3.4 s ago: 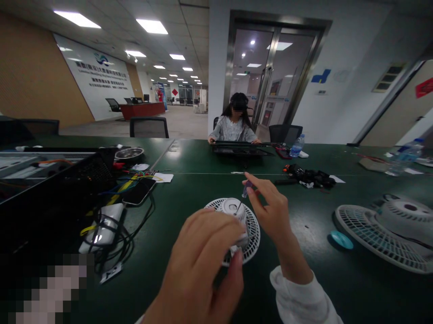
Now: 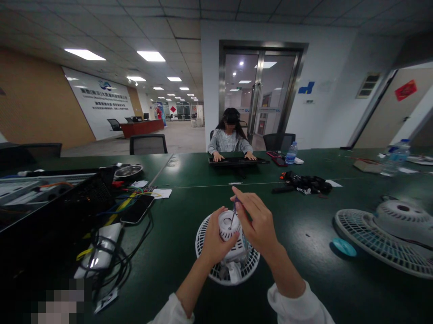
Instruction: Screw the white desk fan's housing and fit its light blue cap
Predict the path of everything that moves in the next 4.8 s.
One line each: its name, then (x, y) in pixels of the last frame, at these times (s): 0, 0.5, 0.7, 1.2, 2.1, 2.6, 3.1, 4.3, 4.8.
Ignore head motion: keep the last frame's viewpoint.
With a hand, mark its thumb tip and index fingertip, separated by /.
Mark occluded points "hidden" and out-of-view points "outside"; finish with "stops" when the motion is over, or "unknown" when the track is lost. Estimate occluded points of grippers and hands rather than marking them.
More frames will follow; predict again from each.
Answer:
purple-handled screwdriver: (235, 208) (237, 209) (236, 212) (234, 212) (235, 208) (236, 207) (244, 212) (240, 210) (237, 210)
right hand: (238, 205)/(229, 188) (239, 204)/(230, 190) (235, 206)/(228, 194) (233, 206)/(226, 194) (239, 204)/(230, 189) (241, 202)/(232, 191) (238, 202)/(241, 206) (233, 203)/(236, 197) (242, 203)/(234, 188)

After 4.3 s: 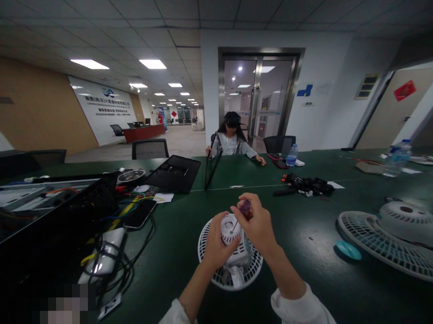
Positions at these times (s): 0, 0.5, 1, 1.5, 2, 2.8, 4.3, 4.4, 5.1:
right hand: (234, 207)/(237, 201) (243, 206)/(235, 191) (245, 207)/(236, 192) (241, 206)/(242, 205) (244, 208)/(235, 197) (243, 207)/(234, 194) (242, 207)/(235, 193) stops

